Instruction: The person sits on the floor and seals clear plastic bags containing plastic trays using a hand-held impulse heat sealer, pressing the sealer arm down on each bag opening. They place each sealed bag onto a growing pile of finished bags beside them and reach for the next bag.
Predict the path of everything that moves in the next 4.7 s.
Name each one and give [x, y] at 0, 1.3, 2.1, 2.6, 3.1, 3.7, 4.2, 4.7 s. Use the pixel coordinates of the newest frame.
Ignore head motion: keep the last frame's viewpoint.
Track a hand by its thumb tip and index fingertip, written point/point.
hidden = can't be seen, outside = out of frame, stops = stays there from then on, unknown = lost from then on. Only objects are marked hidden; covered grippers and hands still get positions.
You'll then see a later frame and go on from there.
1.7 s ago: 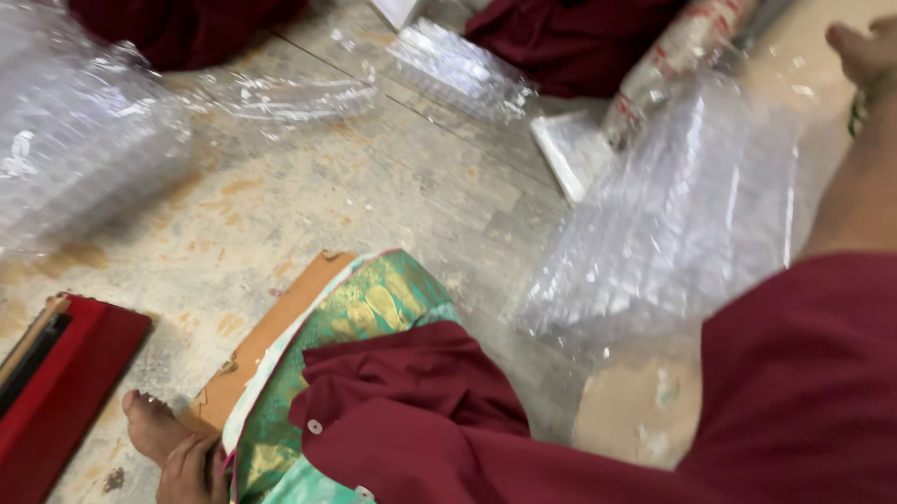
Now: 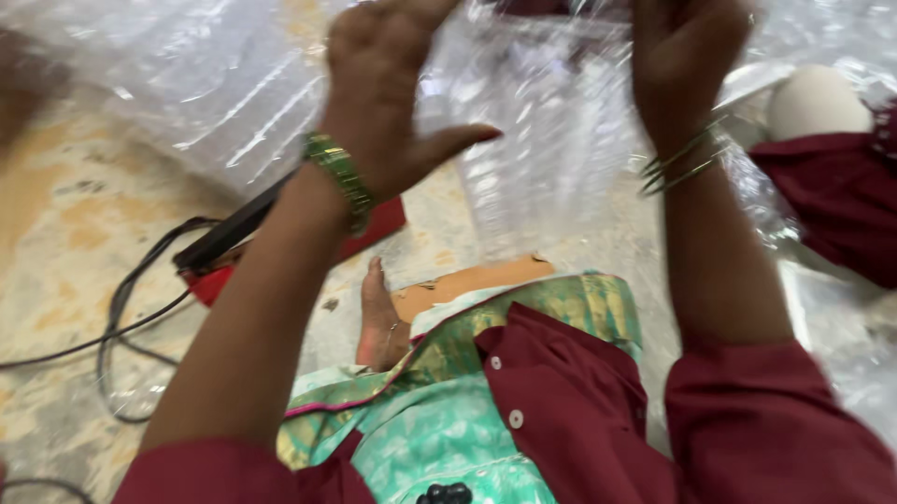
red and black impulse heat sealer: [287, 238] [287, 238] [287, 238] [287, 238] [287, 238] [303, 235] [322, 262] [316, 270]
clear bag of plastic trays: [540, 126] [466, 255] [491, 210] [445, 261] [378, 308] [384, 307] [390, 319] [386, 322]
left hand: [480, 137]/[449, 22] [402, 217]/[413, 210] [402, 46]/[398, 56] [361, 158]/[346, 163] [269, 219]/[248, 228] [277, 217]/[268, 221] [284, 237]/[273, 242] [280, 241]/[269, 250]
right hand: [600, 6]/[602, 19] [523, 249]/[550, 200] [533, 292]/[527, 267] [494, 283]/[484, 277] [432, 322]/[419, 310] [379, 115]/[395, 123] [388, 167]/[394, 181] [379, 172]/[394, 183]

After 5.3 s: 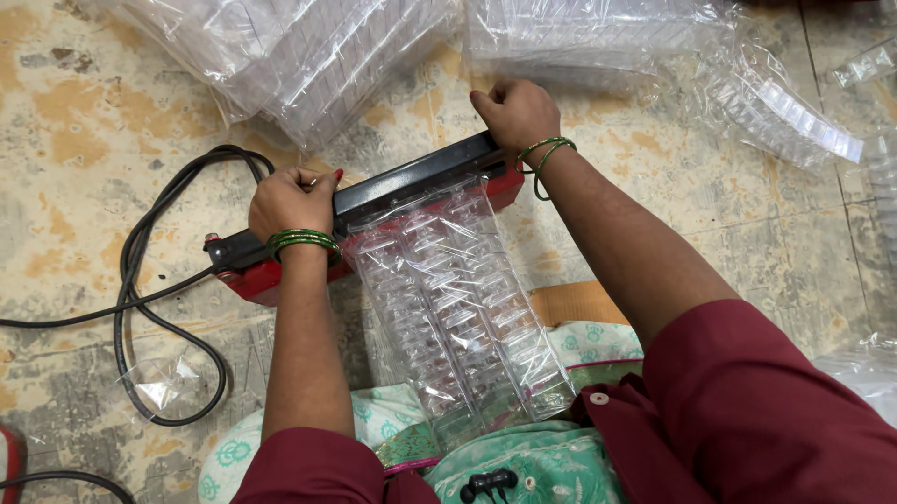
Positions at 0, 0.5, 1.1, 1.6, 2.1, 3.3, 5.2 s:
red and black impulse heat sealer: [370, 210] [374, 190] stops
clear bag of plastic trays: [457, 311] [459, 290] [476, 269] [627, 187] outside outside outside
left hand: [334, 174]/[318, 183] [344, 182]/[268, 149] [438, 323]/[409, 273] [472, 300]/[444, 247] [468, 323]/[459, 319] [423, 300]/[420, 278] [455, 353]/[394, 231]
right hand: [475, 97]/[492, 109] [472, 50]/[512, 36] [535, 324]/[527, 267] [667, 228]/[654, 215] outside unknown

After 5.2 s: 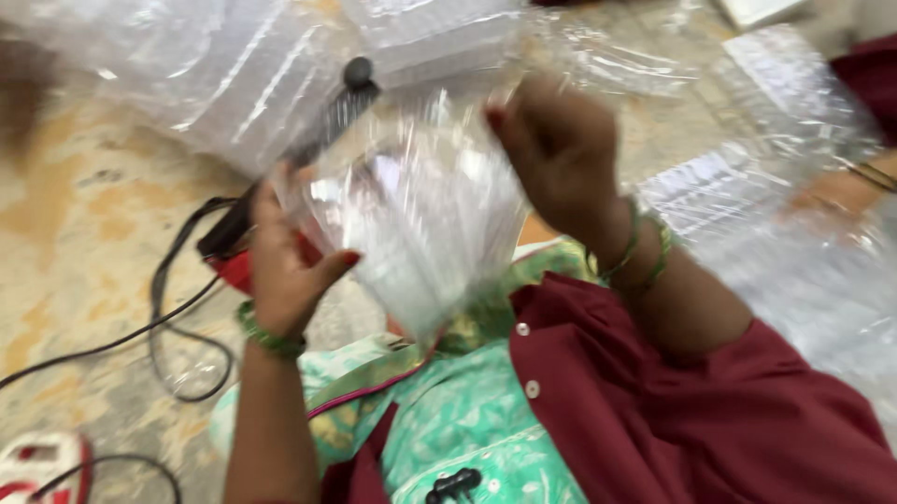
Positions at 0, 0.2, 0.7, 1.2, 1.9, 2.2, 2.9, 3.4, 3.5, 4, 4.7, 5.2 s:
red and black impulse heat sealer: [301, 189] [301, 189] [301, 189] [301, 189] [301, 189] [301, 189] [301, 189] [316, 200] [321, 199] [337, 222] [330, 222] [329, 222]
clear bag of plastic trays: [418, 224] [405, 265] [431, 264] [437, 274] [470, 199] [454, 246] [393, 282] [411, 278] [412, 276] [425, 294] stops
left hand: [363, 251]/[295, 174] [375, 256]/[328, 204] [316, 283]/[366, 265] [373, 230]/[388, 227] [396, 48]/[398, 63] [363, 123]/[351, 138] [272, 194]/[267, 202] [288, 188]/[277, 197] [292, 191]/[279, 200] [302, 207]/[279, 214] [294, 206]/[266, 216] [293, 209]/[266, 215]
right hand: [493, 113]/[536, 140] [444, 196]/[487, 205] [521, 221]/[547, 185] [488, 323]/[494, 298] [515, 216]/[510, 191] [496, 226]/[485, 217] [424, 258]/[418, 261] [366, 56]/[384, 76] [366, 76]/[384, 95] [409, 128]/[410, 132] [403, 127]/[403, 132] [400, 127]/[401, 132]

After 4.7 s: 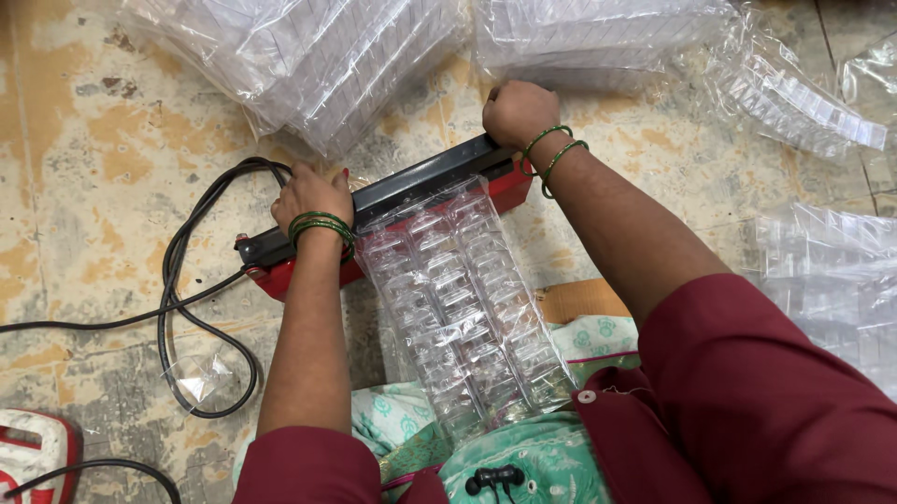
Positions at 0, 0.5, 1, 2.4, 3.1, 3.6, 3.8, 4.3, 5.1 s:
clear bag of plastic trays: [465, 308] [464, 309] [466, 300] [730, 171] outside stops
clear bag of plastic trays: hidden hidden hidden hidden hidden [836, 302] [836, 302] outside [482, 309]
left hand: [344, 173]/[308, 175] [341, 174]/[307, 172] [372, 218]/[297, 186] [498, 314]/[487, 317] [490, 334]/[476, 337] [452, 312]/[443, 308] [444, 312]/[439, 304] [440, 309]/[433, 302] outside/[401, 361]
right hand: [497, 105]/[492, 107] [494, 104]/[491, 107] [485, 79]/[521, 47] [762, 197]/[737, 173] [592, 23]/[599, 12] outside outside outside [691, 369]/[724, 399]

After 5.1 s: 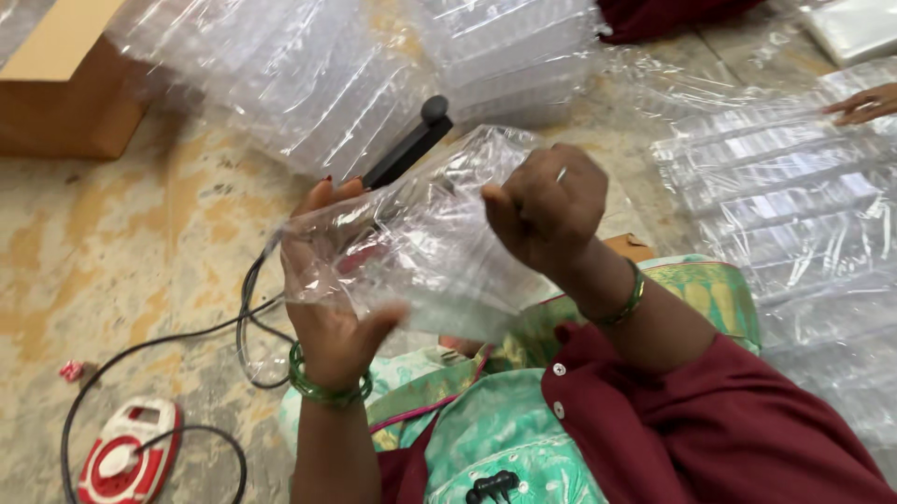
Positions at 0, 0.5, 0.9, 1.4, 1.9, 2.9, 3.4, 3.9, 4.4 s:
clear bag of plastic trays: [428, 238] [431, 286] [384, 302] [387, 316] [454, 324] [508, 198] [531, 217] [490, 280] [459, 296]
left hand: [391, 295]/[330, 184] [348, 266]/[372, 270] [401, 295]/[393, 236] [364, 263]/[369, 236] [330, 283]/[352, 271] [460, 34]/[477, 56] [458, 92]/[448, 106] [379, 200]/[367, 207] [362, 212]/[354, 213]
right hand: [482, 180]/[515, 201] [478, 343]/[466, 281] [463, 319]/[472, 303] [487, 382]/[507, 341] [637, 318]/[663, 219] [528, 273]/[521, 247] [579, 213]/[569, 212] [524, 245]/[514, 245] [490, 276]/[486, 284]

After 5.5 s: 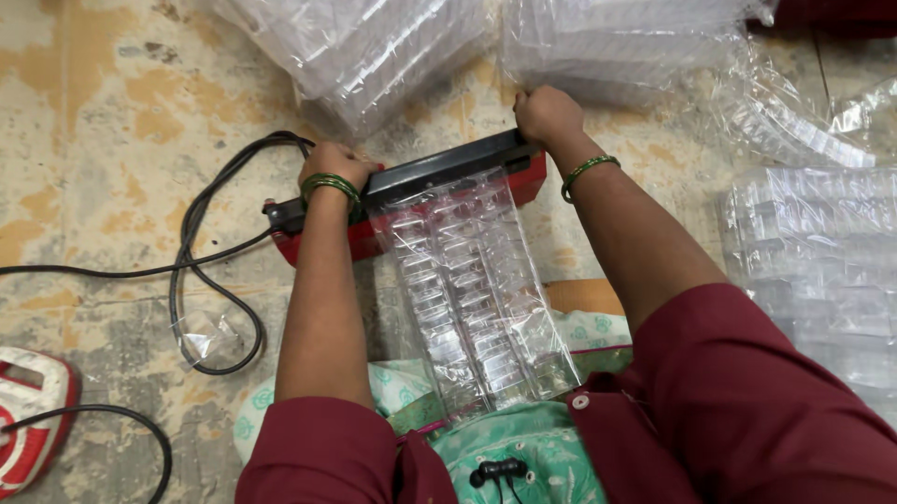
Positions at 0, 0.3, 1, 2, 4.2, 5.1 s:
clear bag of plastic trays: [474, 294] [471, 297] [470, 296] [463, 283] outside outside
left hand: [380, 167]/[358, 168] [376, 171]/[357, 173] [375, 170]/[359, 173] [425, 275]/[362, 256] [515, 353]/[502, 350] [469, 328]/[460, 321]
right hand: [517, 94]/[525, 109] [515, 95]/[518, 107] [506, 98]/[515, 109] [509, 197]/[555, 159] outside [881, 225]/[895, 237]

